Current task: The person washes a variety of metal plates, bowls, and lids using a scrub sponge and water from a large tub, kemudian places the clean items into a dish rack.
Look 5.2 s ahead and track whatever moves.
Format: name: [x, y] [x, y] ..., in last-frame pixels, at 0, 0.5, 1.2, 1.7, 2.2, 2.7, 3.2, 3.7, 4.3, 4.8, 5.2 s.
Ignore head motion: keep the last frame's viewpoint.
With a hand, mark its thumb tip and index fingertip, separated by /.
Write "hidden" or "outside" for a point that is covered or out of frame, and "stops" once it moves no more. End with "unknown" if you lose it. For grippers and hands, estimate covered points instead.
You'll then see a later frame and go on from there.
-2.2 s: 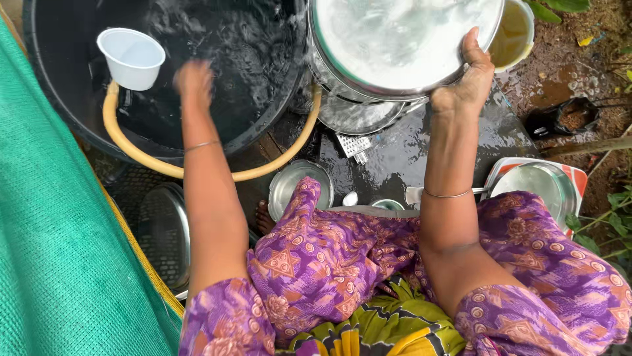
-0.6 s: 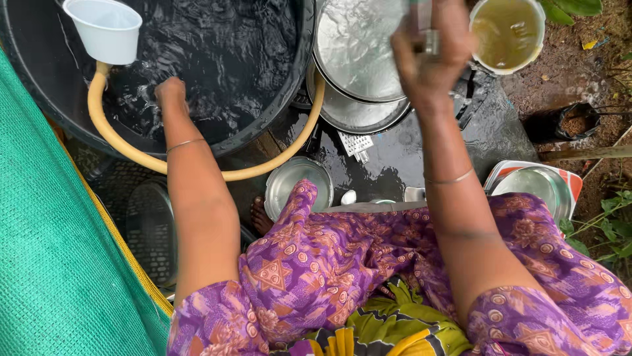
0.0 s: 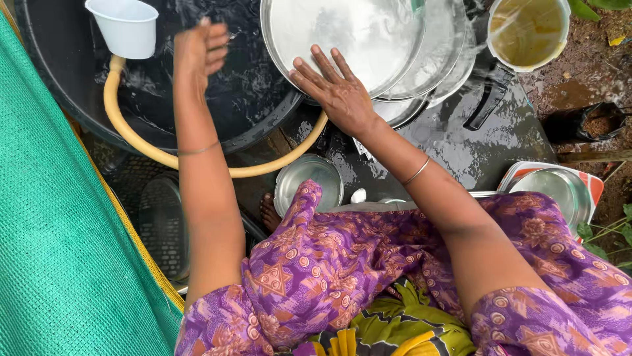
large round steel plate: [343, 35] [349, 36] [330, 53] [328, 70] [287, 135] [120, 260] [168, 211] [162, 240] stops
wide rimmed steel plate: [434, 54] [434, 54] [434, 54] [434, 54] [434, 54] [434, 54] [434, 54] [389, 43] [387, 42] [392, 48] [402, 44]
left hand: [210, 31]/[222, 40] [288, 47]/[282, 31] [274, 26]/[267, 17] [268, 42]/[272, 33] [235, 76]/[260, 71] [158, 205]/[173, 187] [168, 241]/[176, 240] [223, 193]/[201, 193] [320, 128]/[319, 114] [350, 96]/[357, 99] [354, 95]/[362, 96]
right hand: [322, 88]/[291, 72] [320, 90]/[294, 66] [316, 19]/outside [398, 93]/[385, 84] unknown

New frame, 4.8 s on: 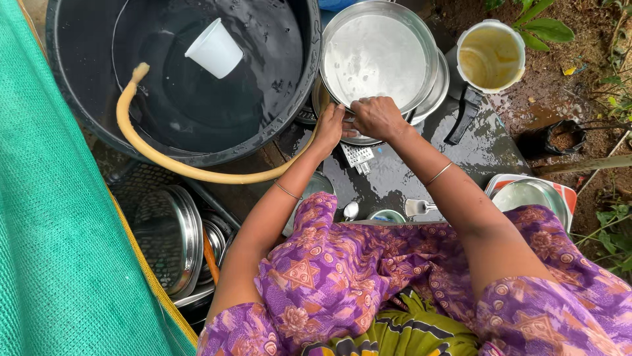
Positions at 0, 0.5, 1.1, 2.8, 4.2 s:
wide rimmed steel plate: [378, 61] [387, 56] [423, 46] [428, 58] [391, 55]
left hand: [342, 105]/[349, 108] [346, 104]/[353, 105] [283, 86]/[294, 87] outside [219, 79]/[233, 85]
right hand: [353, 120]/[361, 113] [358, 116]/[358, 107] [522, 27]/[494, 34] [530, 71]/[495, 58] [379, 114]/[340, 98]

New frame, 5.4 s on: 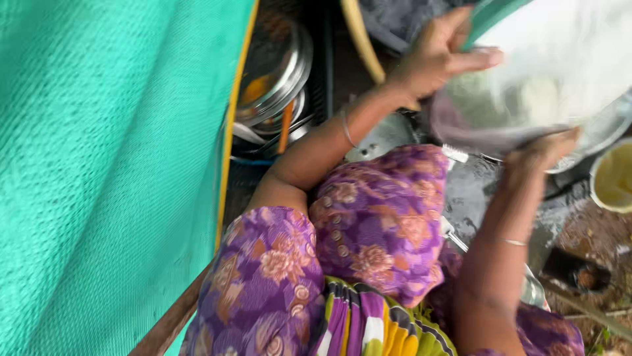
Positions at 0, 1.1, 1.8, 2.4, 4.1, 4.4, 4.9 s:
wide rimmed steel plate: [533, 79] [246, 78] [262, 90] stops
deep round steel plate: hidden [494, 90] [532, 94] [557, 129] [543, 125] [559, 116] outside
left hand: [492, 60]/[490, 31] [209, 101]/[210, 97] [372, 82]/[382, 75] [432, 136]/[433, 135] [432, 32]/[427, 51] [572, 169]/[606, 144] [496, 162]/[488, 153]
right hand: [582, 115]/[556, 81] [306, 111]/[302, 87] [469, 127]/[492, 117] [492, 151]/[485, 154] [588, 167]/[572, 153] [572, 159]/[571, 149] outside

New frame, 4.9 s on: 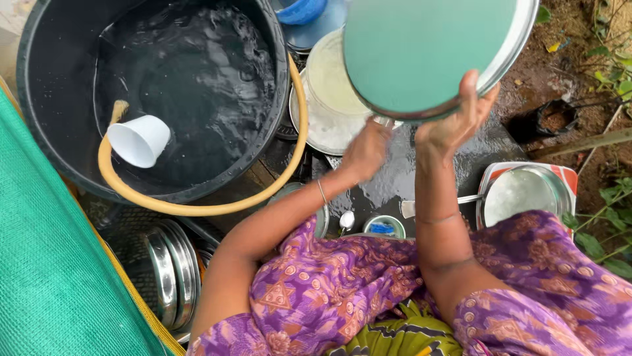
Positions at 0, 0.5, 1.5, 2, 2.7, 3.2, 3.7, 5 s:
deep round steel plate: [434, 49] [391, 57] [380, 66] [321, 63] [344, 76] [372, 57] [206, 173] [124, 232]
left hand: [375, 124]/[368, 119] [207, 97]/[216, 109] [227, 81]/[248, 84] [203, 90]/[209, 92] [289, 134]/[293, 122] [257, 193]/[257, 189] [99, 290]/[103, 282] [186, 223]/[186, 220]
right hand: [467, 76]/[480, 58] [457, 80]/[439, 68] [426, 102]/[418, 81] [362, 120]/[351, 102] [338, 128]/[319, 115] [405, 100]/[410, 81] [211, 195]/[208, 170] [430, 353]/[422, 348]

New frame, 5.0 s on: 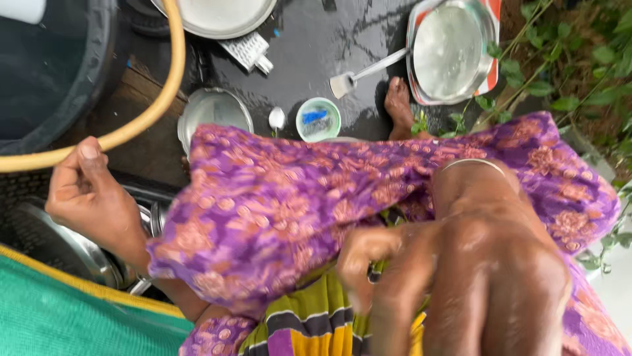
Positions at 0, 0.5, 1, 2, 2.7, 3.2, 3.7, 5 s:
shiny steel dish with raised rim: [450, 49] [450, 49] [450, 49] [450, 49] [443, 71] outside [358, 21] [431, 39]
blue scrub sponge: [316, 121] [316, 121] [304, 120] [328, 78] [327, 78] [325, 78] outside [572, 20]
left hand: [89, 147]/[91, 145] [97, 44]/[95, 46] [299, 43]/[287, 46] [300, 87]/[294, 97] [308, 78]/[299, 84] outside outside outside
right hand: [405, 195]/[396, 194] [336, 65]/[327, 59] [308, 129]/[301, 113] [323, 94]/[321, 79] [388, 87]/[391, 68] [311, 76]/[309, 56] outside outside

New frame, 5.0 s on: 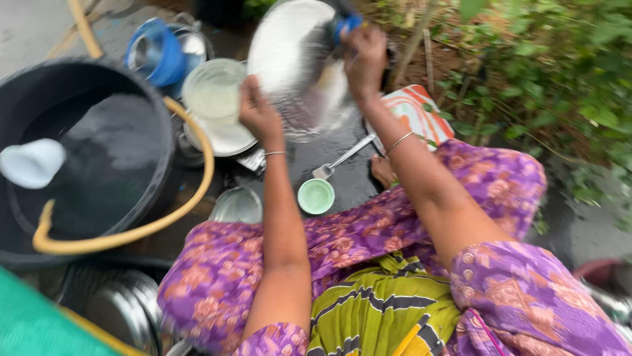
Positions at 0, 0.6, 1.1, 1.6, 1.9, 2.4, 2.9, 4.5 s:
shiny steel dish with raised rim: [301, 67] [315, 49] [337, 70] [335, 93] [369, 85] [355, 60] [375, 76] [347, 65]
blue scrub sponge: [343, 28] [321, 96] [282, 103] [373, 99] [401, 40] [337, 68] hidden [370, 41]
left hand: [254, 79]/[255, 77] [257, 73]/[264, 71] [264, 83]/[276, 87] [280, 99]/[281, 88] [338, 126]/[325, 120] [344, 120]/[343, 108] [345, 134]/[347, 121] [358, 120]/[348, 111]
right hand: [346, 47]/[342, 33] [328, 103]/[323, 89] [293, 130]/[285, 117] [365, 97]/[375, 88] [407, 25]/[406, 36] [334, 86]/[334, 72] [411, 10]/[395, 23] [363, 73]/[375, 48]

